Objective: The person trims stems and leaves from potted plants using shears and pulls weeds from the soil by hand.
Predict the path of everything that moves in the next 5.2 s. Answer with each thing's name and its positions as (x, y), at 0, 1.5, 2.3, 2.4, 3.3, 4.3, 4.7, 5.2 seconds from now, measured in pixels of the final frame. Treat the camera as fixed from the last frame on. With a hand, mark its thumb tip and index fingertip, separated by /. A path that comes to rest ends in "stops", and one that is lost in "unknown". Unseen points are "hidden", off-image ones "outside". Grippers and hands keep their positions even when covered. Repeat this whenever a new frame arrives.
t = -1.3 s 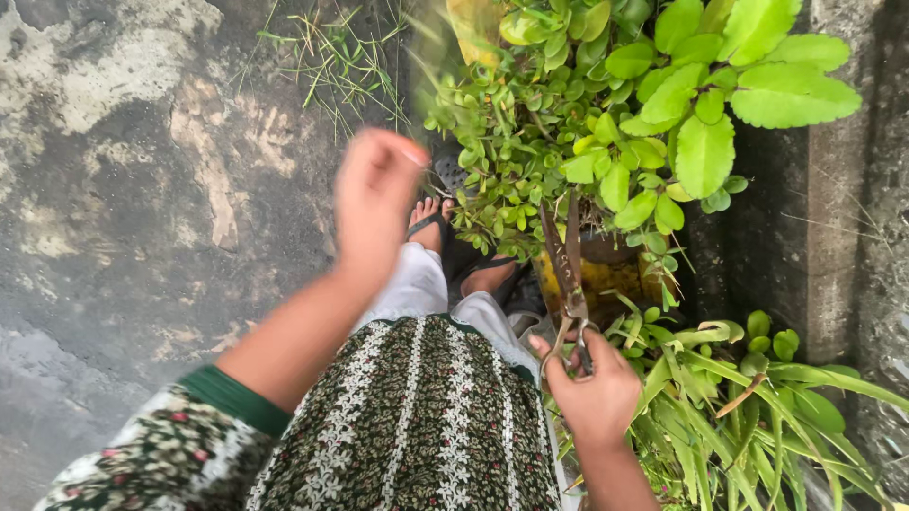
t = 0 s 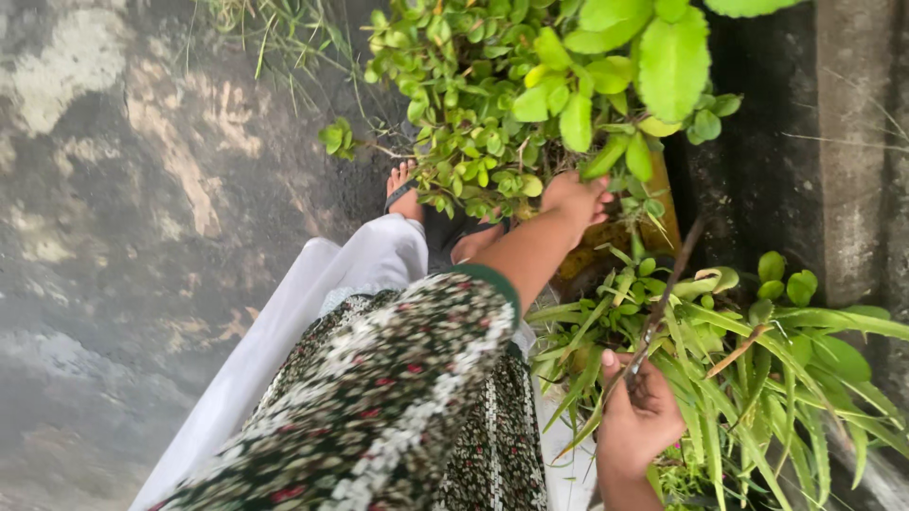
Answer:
rusty metal shears: (658, 312) (641, 323) (576, 283) (570, 277) (558, 257) (565, 258) stops
small yellow-green leaf: (531, 185) (531, 185) (496, 169) (491, 167) outside hidden hidden hidden
left hand: (606, 182)/(609, 191) (644, 169)/(663, 171) (501, 178)/(512, 185) (492, 187)/(502, 194) (233, 64)/(176, 41) (515, 153)/(497, 154) (499, 166)/(494, 170) (384, 125)/(394, 126)
right hand: (611, 357)/(619, 356) (600, 365)/(606, 363) (565, 345)/(566, 339) (560, 337)/(558, 335) (552, 316)/(554, 317) (559, 313)/(563, 314) stops

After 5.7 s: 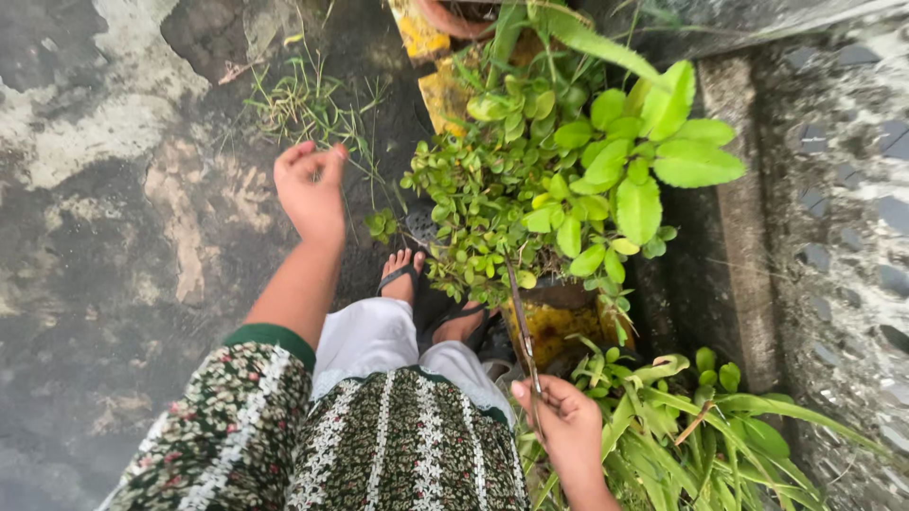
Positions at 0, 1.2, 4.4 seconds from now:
rusty metal shears: (524, 343) (528, 376) hidden
left hand: (341, 149)/(331, 152) (425, 322)/(430, 305) unknown
right hand: (519, 389)/(520, 387) (516, 435)/(518, 437) unknown

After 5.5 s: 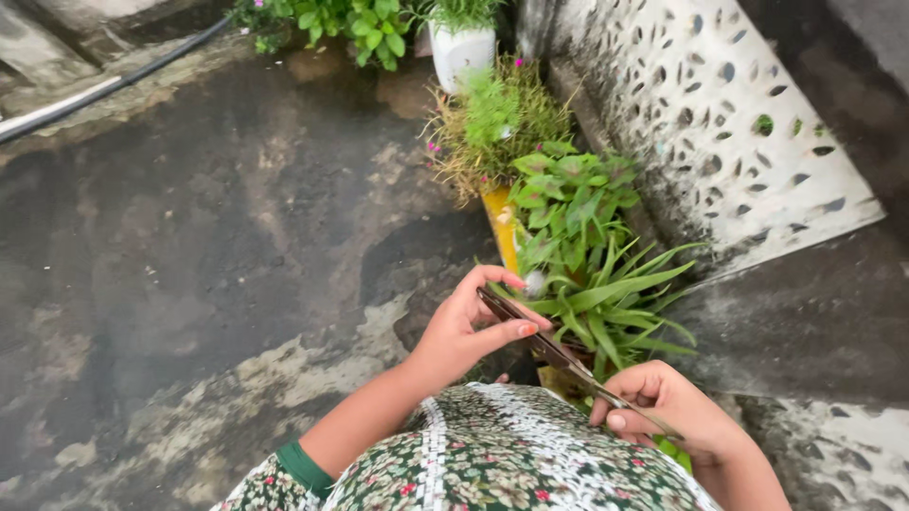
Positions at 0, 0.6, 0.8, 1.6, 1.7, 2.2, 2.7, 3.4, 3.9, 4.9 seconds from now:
rusty metal shears: (571, 365) (542, 264) (522, 233) (514, 283) (516, 281) (516, 256) (514, 249) (500, 261) (526, 283) (603, 394)
left hand: (523, 323)/(516, 291) (522, 219)/(526, 212) (510, 192)/(512, 190) (514, 215)/(516, 227) (512, 218)/(514, 228) (506, 204)/(495, 211) (504, 196)/(492, 205) (503, 201)/(496, 210) (523, 228)/(522, 238) (584, 339)/(586, 332)
right hand: (607, 422)/(600, 420) (652, 360)/(655, 334) (558, 319)/(570, 306) (521, 338)/(530, 340) (531, 343)/(539, 347) (498, 295)/(518, 284) (502, 292)/(528, 281) (480, 298)/(499, 302) (504, 314)/(517, 328) (581, 394)/(569, 406)

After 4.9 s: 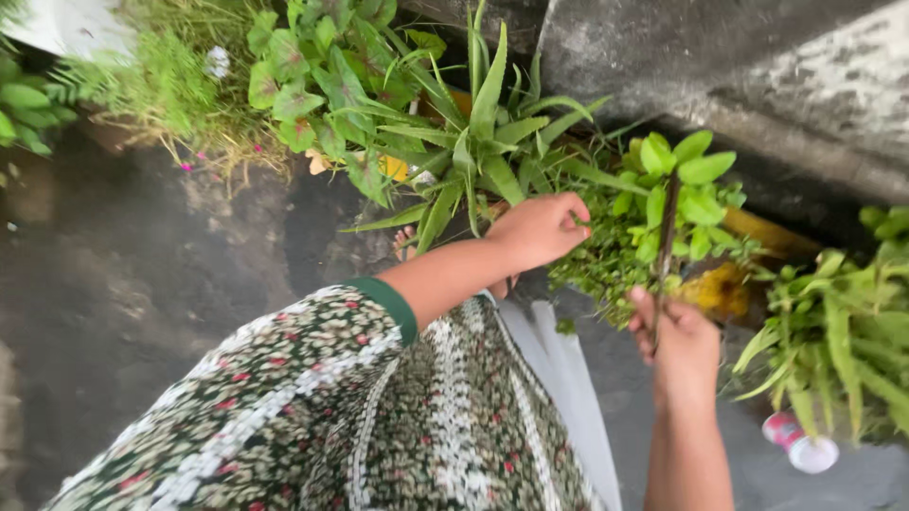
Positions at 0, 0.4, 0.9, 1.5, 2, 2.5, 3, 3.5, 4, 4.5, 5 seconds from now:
rusty metal shears: (663, 270) (651, 266) (658, 265) (611, 252) (600, 248) (600, 242) (584, 247) (595, 218) (593, 212) (588, 229) (628, 216)
bunch of thin grassy weeds: hidden hidden hidden hidden hidden hidden (524, 161) (548, 165) (560, 168) (577, 146) (571, 151)
left hand: (589, 233)/(583, 216) (592, 219)/(602, 199) (552, 210)/(554, 199) (565, 212)/(576, 185) (542, 196)/(545, 199) (533, 175)/(534, 174) (525, 166)/(531, 163) (544, 168)/(541, 168) (559, 165)/(563, 165) (578, 142)/(579, 147) (573, 149)/(571, 155)
right hand: (641, 294)/(640, 315) (632, 303)/(631, 324) (642, 301)/(641, 316) (606, 280)/(600, 288) (593, 276)/(590, 286) (594, 272)/(588, 277) (581, 278)/(591, 290) (591, 251)/(620, 240) (585, 239)/(606, 232) (590, 259)/(605, 254) (621, 236)/(645, 240)

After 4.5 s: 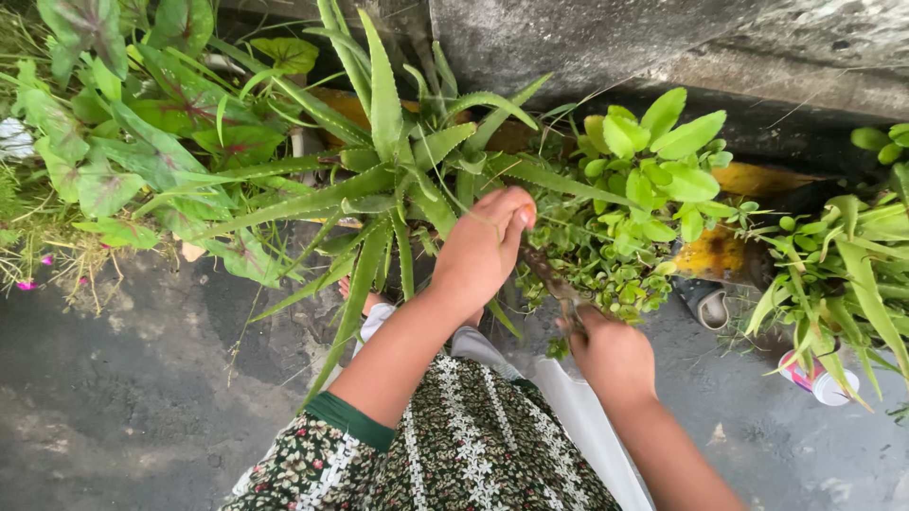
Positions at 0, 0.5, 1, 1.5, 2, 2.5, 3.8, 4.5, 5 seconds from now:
rusty metal shears: (557, 287) (603, 258) (589, 252) (605, 275) (591, 236) (595, 241) (586, 291) (494, 331) (444, 370)
bunch of thin grassy weeds: (523, 216) (515, 227) (504, 218) (488, 200) (485, 195) (487, 195) (431, 216) (401, 321) (438, 325)
left hand: (523, 210)/(525, 215) (518, 223)/(517, 229) (508, 215)/(509, 222) (491, 199)/(493, 201) (488, 196)/(492, 201) (485, 198)/(489, 203) (427, 215)/(433, 221) (346, 363)/(350, 358) (329, 335)/(307, 314)
right hand: (566, 328)/(584, 316) (599, 286)/(628, 286) (605, 277)/(611, 280) (610, 315)/(635, 319) (605, 259)/(613, 254) (614, 265)/(614, 264) (605, 336)/(617, 327) (519, 365)/(531, 360) (478, 402)/(484, 392)

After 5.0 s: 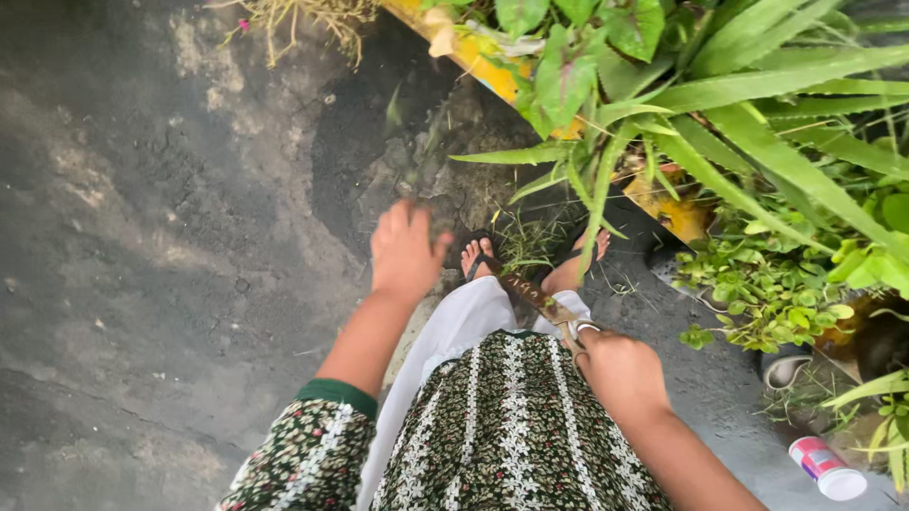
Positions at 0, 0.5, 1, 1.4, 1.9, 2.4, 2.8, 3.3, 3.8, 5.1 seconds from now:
rusty metal shears: (551, 311) (531, 331) (605, 317) (698, 318) (732, 307) (741, 299) (731, 304) (774, 255) (728, 224) (706, 260)
left hand: (447, 238)/(429, 209) (485, 293)/(492, 285) (459, 217)/(436, 174) (604, 262)/(602, 197) (630, 269)/(627, 263) (534, 342)/(525, 334) (618, 283)/(618, 252) (698, 105)/(666, 110) (647, 135)/(657, 143) (523, 224)/(485, 197)
right hand: (582, 354)/(591, 346) (542, 366)/(567, 352) (612, 362)/(635, 349) (687, 364)/(718, 357) (720, 345)/(719, 351) (734, 331)/(725, 342) (726, 341)/(716, 355) (773, 284)/(740, 291) (739, 239)/(705, 257) (704, 290)/(689, 306)

